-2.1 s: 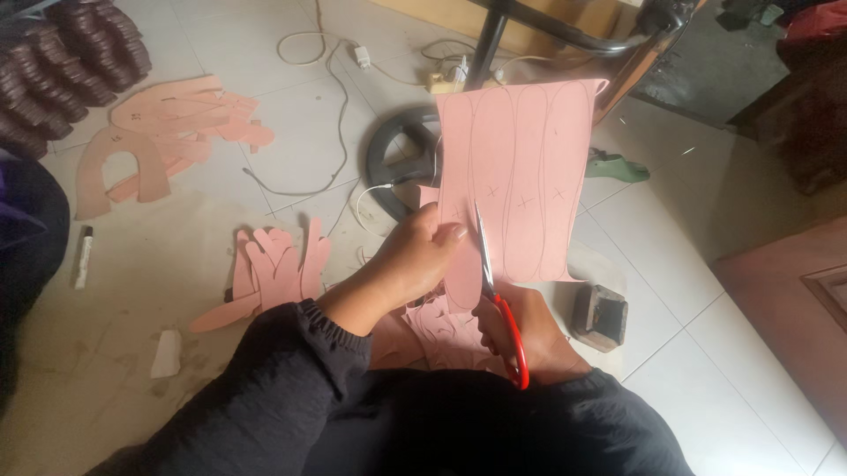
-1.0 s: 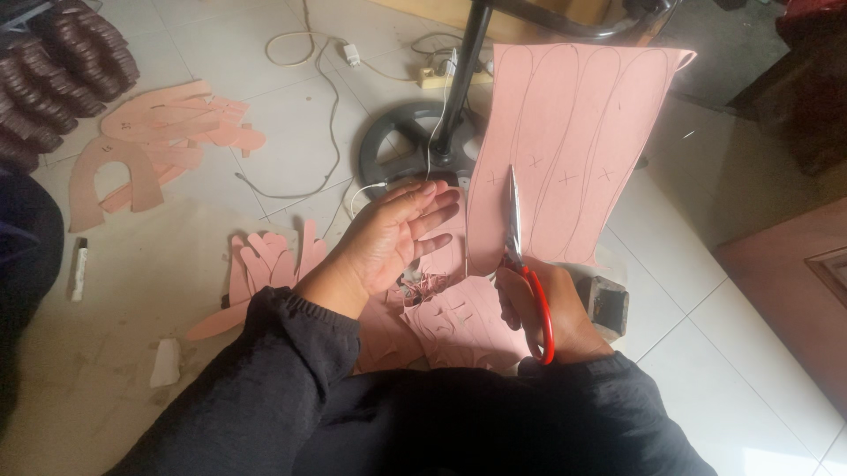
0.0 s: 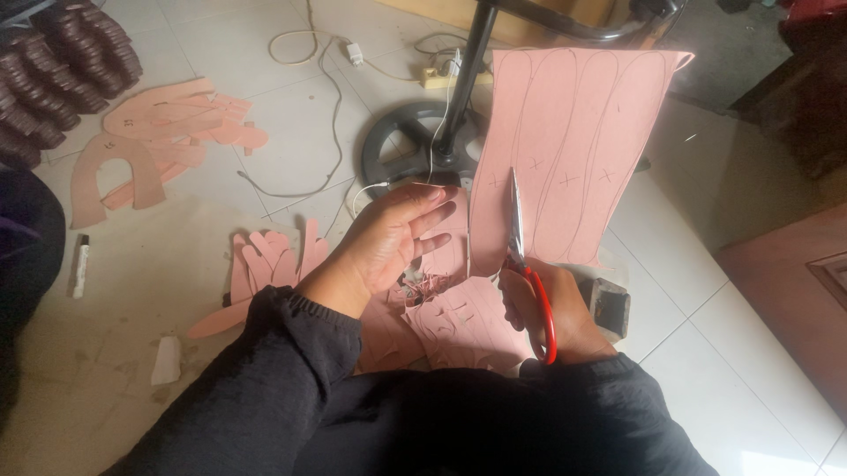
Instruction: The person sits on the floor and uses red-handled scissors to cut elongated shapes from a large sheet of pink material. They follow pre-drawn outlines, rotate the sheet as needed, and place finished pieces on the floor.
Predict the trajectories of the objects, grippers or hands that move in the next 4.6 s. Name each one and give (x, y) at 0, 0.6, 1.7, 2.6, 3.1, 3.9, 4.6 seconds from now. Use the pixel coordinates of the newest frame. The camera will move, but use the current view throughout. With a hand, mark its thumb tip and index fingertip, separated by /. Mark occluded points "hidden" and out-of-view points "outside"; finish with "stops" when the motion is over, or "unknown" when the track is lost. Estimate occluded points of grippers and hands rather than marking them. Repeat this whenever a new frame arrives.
large pink outlined sheet: (569, 159) (574, 159) (590, 152) (602, 144) (593, 143) stops
left hand: (433, 192)/(441, 189) (432, 192)/(437, 192) (467, 222)/(475, 225) (446, 233)/(457, 234) (440, 234)/(446, 233) (446, 233)/(457, 232) (453, 229)/(462, 233)
right hand: (508, 273)/(506, 298) (509, 274)/(509, 297) (496, 254)/(502, 285) (477, 260)/(502, 257) (474, 263)/(499, 262) (478, 263)/(499, 259) (483, 262)/(503, 252)

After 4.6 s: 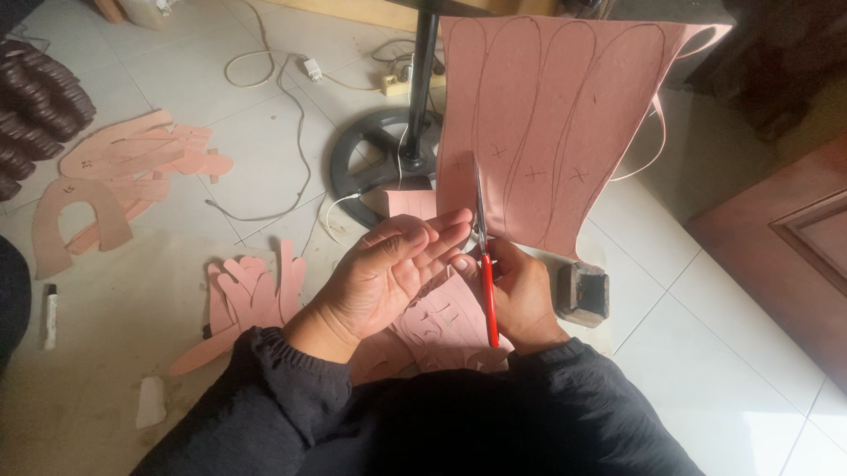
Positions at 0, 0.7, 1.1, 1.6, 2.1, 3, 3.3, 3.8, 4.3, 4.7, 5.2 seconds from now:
red-handled scissors: (484, 253) (483, 260) (467, 274) (465, 296) (466, 294) (473, 294) (474, 292) (474, 294) (476, 291) (468, 289) (474, 299)
large pink outlined sheet: (545, 135) (536, 141) (509, 158) (492, 171) (479, 165) (500, 179) (499, 178) (497, 178) (507, 181) (484, 184) (485, 198)
left hand: (415, 234)/(425, 237) (418, 206)/(407, 192) (425, 199)/(421, 222) (423, 212)/(416, 233) (420, 218)/(423, 209) (439, 223)/(427, 243) (437, 224)/(427, 242) (438, 225)/(433, 237) (445, 230)/(435, 249) (409, 204)/(419, 223) (425, 211)/(423, 220)
right hand: (455, 262)/(475, 249) (462, 269)/(456, 275) (455, 304)/(445, 302) (448, 321)/(436, 330) (447, 308)/(435, 315) (458, 312)/(443, 301) (464, 322)/(447, 304) (456, 307)/(444, 302) (457, 301)/(452, 308) (461, 309)/(454, 318) (460, 329)/(428, 298)

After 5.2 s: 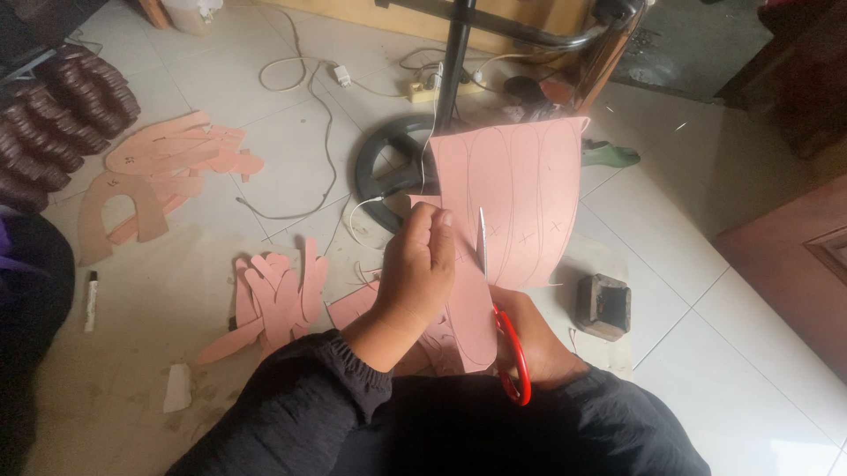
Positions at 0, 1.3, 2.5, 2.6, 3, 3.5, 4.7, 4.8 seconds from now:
red-handled scissors: (495, 304) (488, 303) (492, 293) (490, 291) (475, 268) stops
large pink outlined sheet: (510, 205) (515, 210) (497, 203) (492, 204) (494, 212) (489, 211) (500, 211) (501, 214)
elongated pink cutout: (466, 288) (462, 284) (462, 277) (463, 279) (465, 289) (461, 288) (477, 293) (478, 300)
left hand: (450, 216)/(447, 224) (449, 220)/(446, 230) (438, 217)/(441, 232) (434, 213)/(434, 221) (442, 235)/(434, 252) (433, 233)/(429, 248) (443, 243)/(451, 245) (445, 252)/(450, 256)
right hand: (480, 333)/(449, 301) (488, 317)/(461, 302) (457, 344)/(449, 306) (458, 344)/(450, 313) (455, 357)/(448, 309) (458, 346)/(447, 312) (474, 342)/(462, 304) (474, 335)/(465, 311)

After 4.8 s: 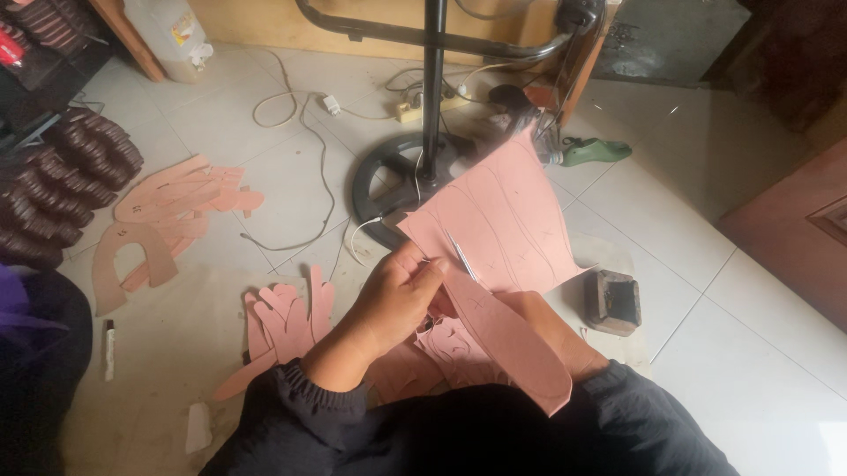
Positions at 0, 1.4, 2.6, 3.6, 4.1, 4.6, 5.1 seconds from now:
red-handled scissors: (474, 275) (485, 288) (498, 247) (502, 252) (504, 257) (504, 261) (500, 265)
large pink outlined sheet: (494, 222) (505, 229) (520, 193) (533, 196) (519, 197) (528, 201) (520, 200)
elongated pink cutout: (482, 309) (494, 321) (511, 281) (521, 297) (517, 296) (525, 309) (508, 304)
left hand: (444, 266)/(449, 268) (440, 248)/(424, 226) (458, 214)/(458, 204) (466, 225)/(462, 206) (461, 226)/(463, 213) (470, 234)/(470, 237) (459, 222)/(467, 228)
right hand: (481, 344)/(471, 321) (491, 355)/(487, 334) (504, 297)/(501, 291) (502, 301)/(502, 294) (500, 296)/(504, 296) (494, 296)/(484, 280) (484, 300)/(467, 274)

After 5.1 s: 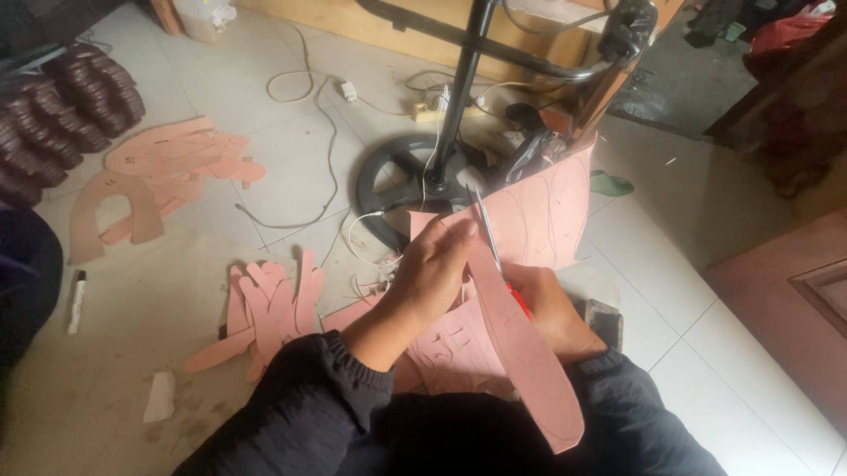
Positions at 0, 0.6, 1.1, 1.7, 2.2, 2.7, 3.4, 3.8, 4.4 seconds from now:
red-handled scissors: (504, 278) (490, 283) (491, 284) (493, 293) (492, 295) (495, 295) (493, 295) (505, 279) (546, 252)
large pink outlined sheet: (535, 217) (526, 232) (525, 238) (526, 255) (527, 264) (525, 267) (516, 273) (462, 351) (462, 351)
elongated pink cutout: (506, 317) (482, 335) (470, 342) (467, 350) (450, 356) (438, 357) (405, 354) (390, 342) (434, 310)
left hand: (470, 229)/(475, 236) (461, 231)/(468, 244) (457, 233)/(469, 238) (460, 251)/(468, 260) (459, 255)/(468, 265) (455, 258)/(466, 265) (451, 255)/(455, 273) (459, 258)/(461, 274) (458, 329)/(463, 288)
right hand: (484, 310)/(469, 282) (472, 300)/(461, 285) (473, 299)/(471, 300) (470, 310)/(461, 307) (477, 314)/(474, 311) (482, 315)/(486, 320) (484, 315)/(482, 322) (491, 294)/(495, 304) (529, 273)/(514, 269)

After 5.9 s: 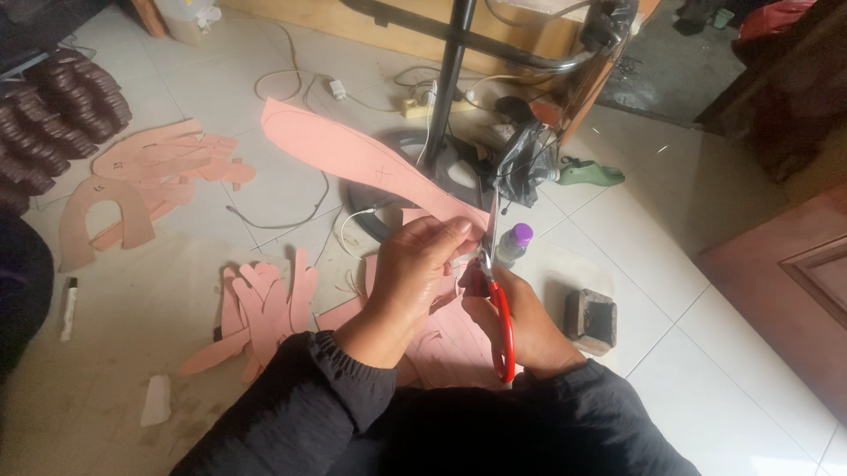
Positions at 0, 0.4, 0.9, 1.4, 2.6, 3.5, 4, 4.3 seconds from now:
red-handled scissors: (491, 278) (489, 277) (489, 276) (493, 281) (487, 294) (484, 298) (481, 295) (473, 296)
elongated pink cutout: (379, 171) (374, 189) (367, 184) (363, 169) (397, 160) (408, 168) (405, 163) (394, 171)
left hand: (462, 226)/(467, 237) (464, 225)/(470, 238) (457, 226)/(466, 232) (453, 225)/(465, 225) (450, 246)/(460, 255) (456, 258)/(464, 267) (454, 253)/(456, 265) (413, 204)/(419, 215)
right hand: (468, 305)/(465, 286) (469, 298)/(467, 288) (478, 293)/(477, 296) (483, 300)/(488, 303) (479, 316)/(483, 322) (471, 322)/(476, 321) (470, 311)/(481, 321) (467, 318)/(472, 325)

